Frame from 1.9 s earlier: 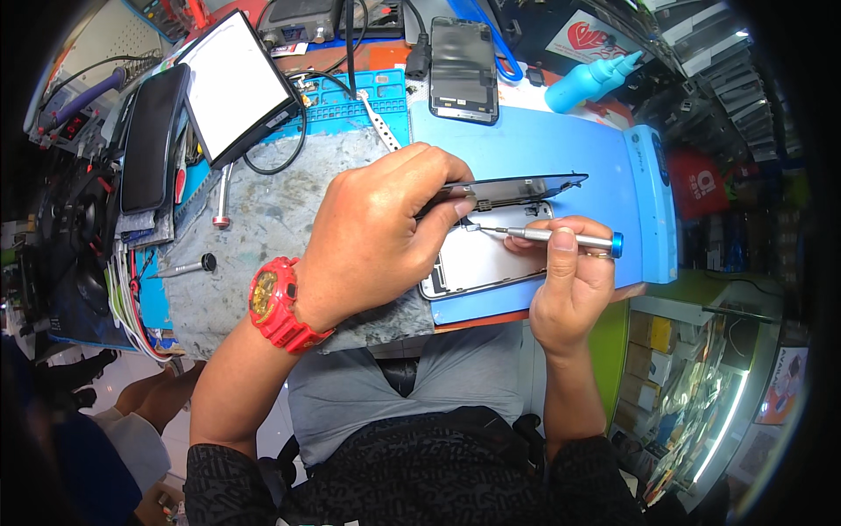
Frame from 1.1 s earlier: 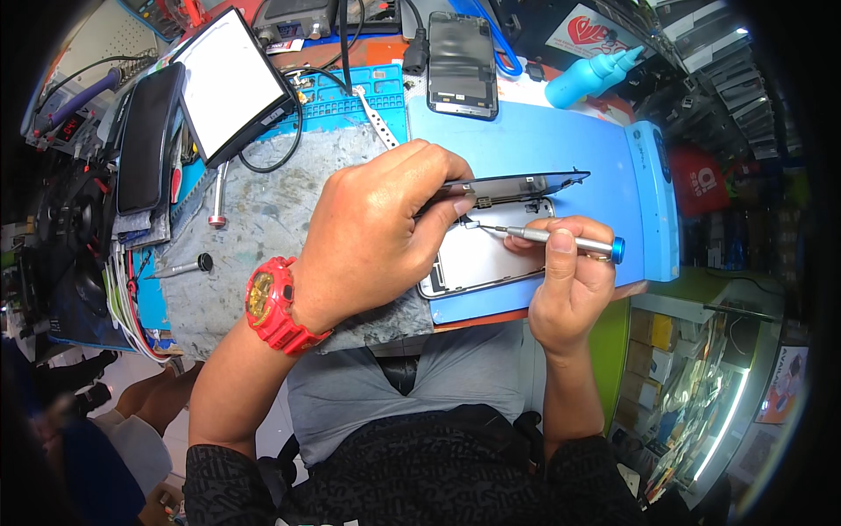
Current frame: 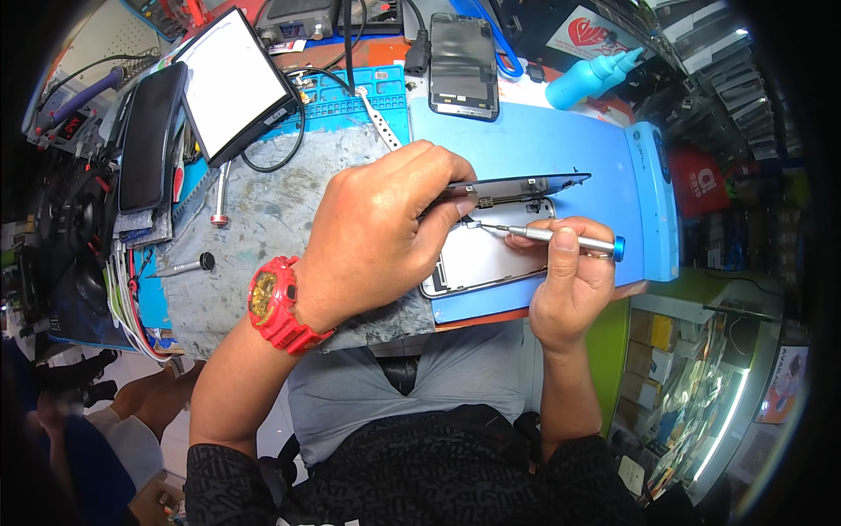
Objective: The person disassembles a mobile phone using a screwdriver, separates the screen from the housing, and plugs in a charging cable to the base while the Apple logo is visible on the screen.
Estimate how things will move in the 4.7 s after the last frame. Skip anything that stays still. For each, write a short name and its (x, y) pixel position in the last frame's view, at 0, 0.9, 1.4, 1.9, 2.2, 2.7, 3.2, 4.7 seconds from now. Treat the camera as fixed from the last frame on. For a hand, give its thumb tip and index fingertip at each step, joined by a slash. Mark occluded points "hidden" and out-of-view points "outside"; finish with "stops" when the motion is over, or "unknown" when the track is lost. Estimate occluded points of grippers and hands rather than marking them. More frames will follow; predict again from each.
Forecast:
silver screwdriver with blue cap: (551, 237) (545, 237) (545, 237) (545, 237) (548, 238) (661, 265) (541, 307) (531, 314)

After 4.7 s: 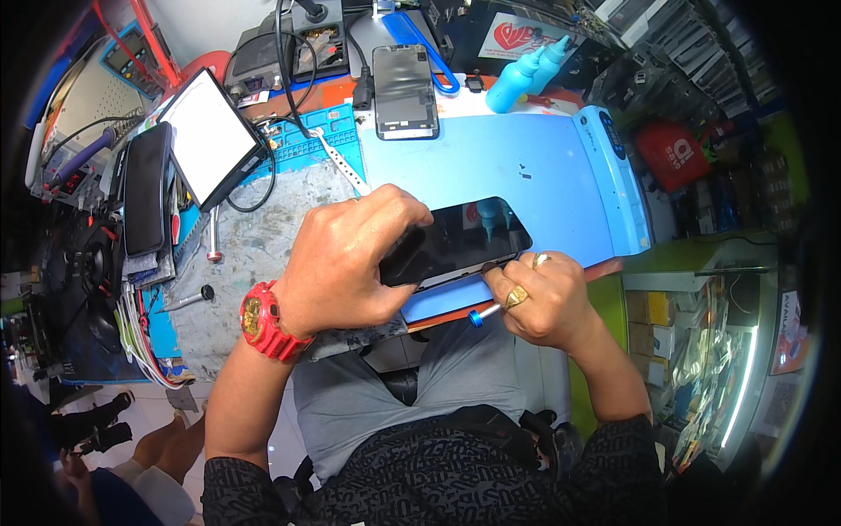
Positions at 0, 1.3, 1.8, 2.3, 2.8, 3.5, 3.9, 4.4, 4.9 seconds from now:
left hand: (400, 269)/(418, 224) (398, 270)/(421, 222) (398, 270)/(421, 222) (411, 272)/(425, 221) stops

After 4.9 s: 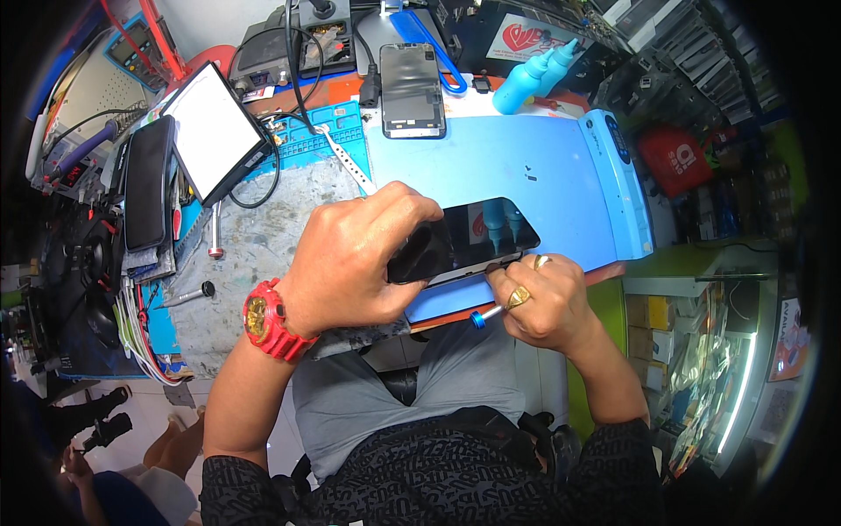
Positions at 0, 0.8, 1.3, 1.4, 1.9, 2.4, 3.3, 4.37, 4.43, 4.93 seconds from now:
smartphone with loose black screen: (461, 241) (461, 241) (465, 240) (455, 238) (469, 236) (461, 224) (496, 289) (230, 456) stops
silver screwdriver with blue cap: (502, 308) (504, 305) (589, 166) (581, 159) (595, 167) (595, 184) stops
white charging cable: (134, 329) (134, 329) (134, 329) (134, 329) (134, 329) (134, 329) (134, 329) (209, 343) stops
left hand: (417, 270)/(432, 218) (407, 268)/(428, 218) (434, 282)/(431, 233) (439, 282)/(428, 229) (451, 277)/(437, 218) (435, 268)/(427, 189) (498, 344)/(460, 272) (203, 451)/(212, 438) stops
right hand: (508, 286)/(504, 284) (507, 286)/(502, 278) (592, 185)/(590, 165) (589, 171)/(585, 154) (586, 181)/(593, 156) (482, 306)/(501, 270) (509, 308)/(502, 279) (242, 348)/(248, 339) (238, 345)/(245, 337) (233, 352)/(243, 343)

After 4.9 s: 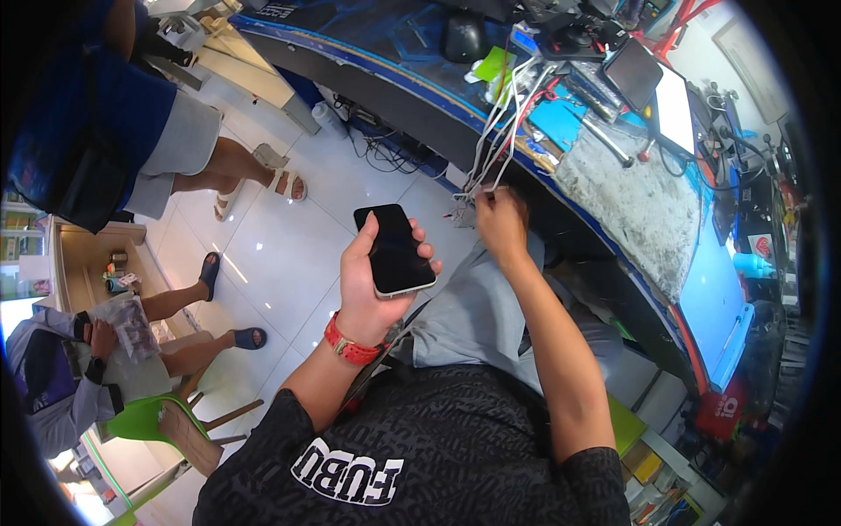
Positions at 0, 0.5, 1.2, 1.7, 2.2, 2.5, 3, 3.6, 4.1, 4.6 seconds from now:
smartphone with loose black screen: (394, 250) (425, 254) (530, 321) (474, 285) (479, 259) (522, 273) (545, 277) (550, 279) (566, 295) (566, 298)
white charging cable: (505, 158) (525, 193) (541, 236) (509, 298) (594, 303) (598, 322) (612, 326) (608, 325) (588, 350) (569, 367)
left hand: (371, 214)/(411, 219) (412, 230)/(463, 219) (496, 287)/(568, 283) (456, 245)/(504, 250) (449, 218)/(501, 209) (477, 228)/(549, 222) (474, 233)/(579, 229) (485, 254)/(577, 228) (517, 258)/(595, 252) (510, 259)/(596, 257)
right hand: (481, 188)/(487, 192) (513, 245)/(514, 239) (566, 280)/(550, 279) (629, 369)/(627, 369) (539, 391)/(543, 377) (537, 382)/(534, 378) (546, 366)/(548, 368) (542, 361)/(546, 373) (544, 367)/(545, 351) (538, 368)/(544, 354)

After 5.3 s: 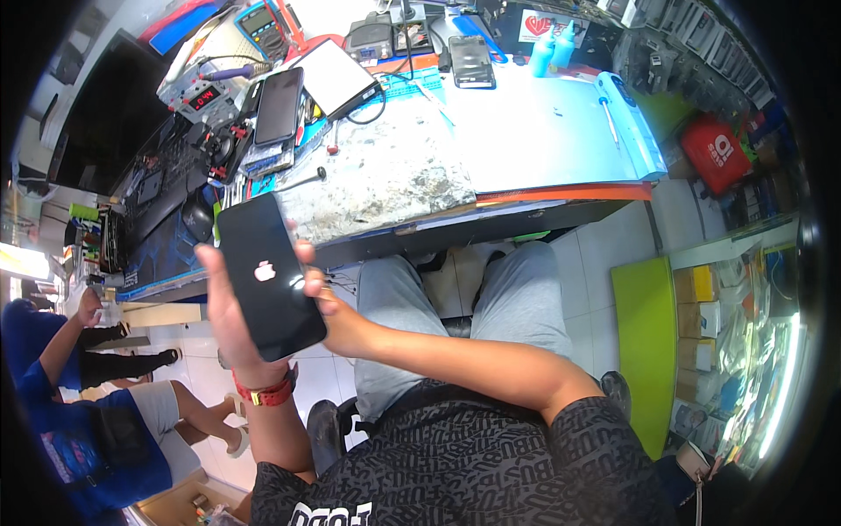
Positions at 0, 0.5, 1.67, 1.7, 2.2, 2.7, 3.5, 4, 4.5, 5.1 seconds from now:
smartphone with loose black screen: (269, 277) (480, 159) (506, 147) (505, 147) (502, 146) (502, 145) (500, 145) (497, 140) stops
left hand: (202, 250)/(283, 215) (494, 161)/(499, 164) (493, 178)/(486, 114) (492, 178)/(485, 114) (487, 178)/(478, 121) (486, 174)/(479, 117) (479, 138)/(469, 115) (467, 125)/(465, 107) (459, 119)/(461, 108) (462, 113)/(463, 109)
right hand: (294, 306)/(286, 289) (557, 197)/(562, 179) (545, 147)/(540, 124) (545, 145)/(540, 122) (534, 131)/(526, 112) (538, 121)/(532, 107) (572, 125)/(572, 123) (563, 121)/(564, 120) (561, 121)/(564, 119) (577, 121)/(571, 115)

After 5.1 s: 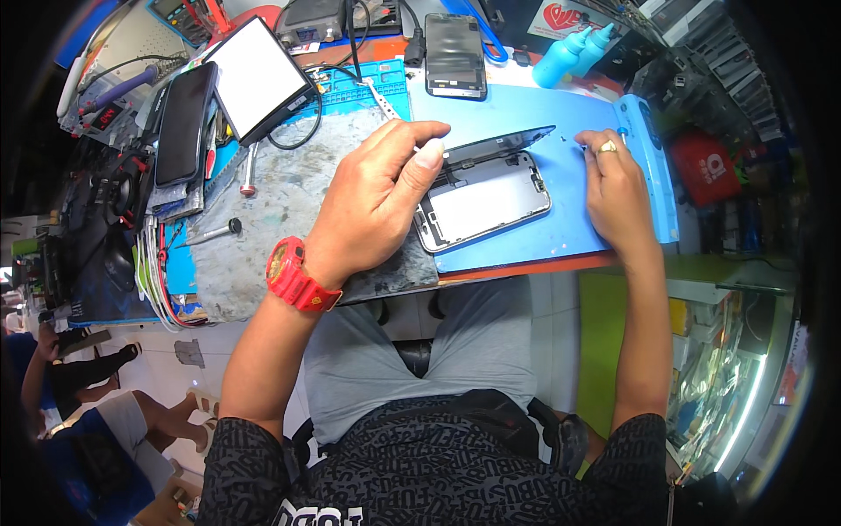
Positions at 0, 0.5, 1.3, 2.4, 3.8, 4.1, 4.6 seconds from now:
smartphone with loose black screen: (481, 191) (479, 192) (469, 184) (463, 191) (482, 188) stops
silver screwdriver with blue cap: (624, 139) (624, 139) (624, 139) (624, 139) (622, 150) (635, 143) (591, 152)
tiny metal bracket: (582, 143) (585, 171) (484, 173) (478, 179) hidden hidden hidden
left hand: (440, 152)/(442, 134) (435, 150)/(444, 134) (452, 143)/(453, 138) (451, 145)/(453, 138) (426, 150)/(440, 147) (418, 155)/(434, 148) (417, 151)/(433, 146)
right hand: (592, 156)/(584, 145) (585, 173)/(585, 166) (492, 179)/(494, 170) (503, 193)/(483, 173) (634, 171)/(630, 168) (620, 149)/(624, 148) (577, 149)/(624, 131)

